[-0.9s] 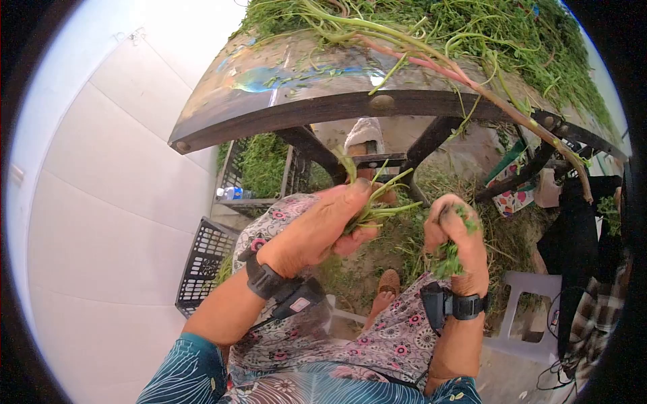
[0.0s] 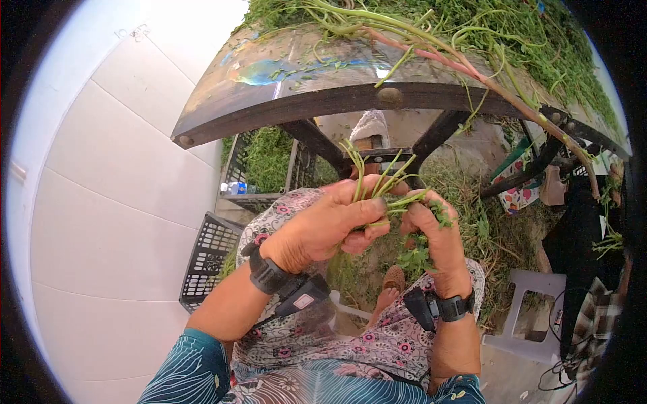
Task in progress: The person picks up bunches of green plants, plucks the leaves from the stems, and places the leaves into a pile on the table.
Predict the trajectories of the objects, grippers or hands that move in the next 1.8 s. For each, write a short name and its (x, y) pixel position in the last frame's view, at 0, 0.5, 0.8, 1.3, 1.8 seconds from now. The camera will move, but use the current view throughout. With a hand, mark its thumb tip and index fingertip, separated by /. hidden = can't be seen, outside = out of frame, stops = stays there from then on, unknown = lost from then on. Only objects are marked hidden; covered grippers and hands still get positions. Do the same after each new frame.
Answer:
bunch of green stems: (374, 200) (376, 201) (376, 201) (358, 202) (341, 198)
handful of green leaves: (424, 242) (423, 244) (415, 218) (415, 246) (405, 252)
left hand: (385, 205)/(404, 192) (385, 203)/(401, 195) (388, 207)/(404, 197) (365, 173)/(390, 183) (351, 164)/(368, 158)
right hand: (412, 204)/(406, 201) (407, 211)/(402, 197) (399, 213)/(399, 204) (397, 217)/(390, 208) (381, 237)/(381, 224)

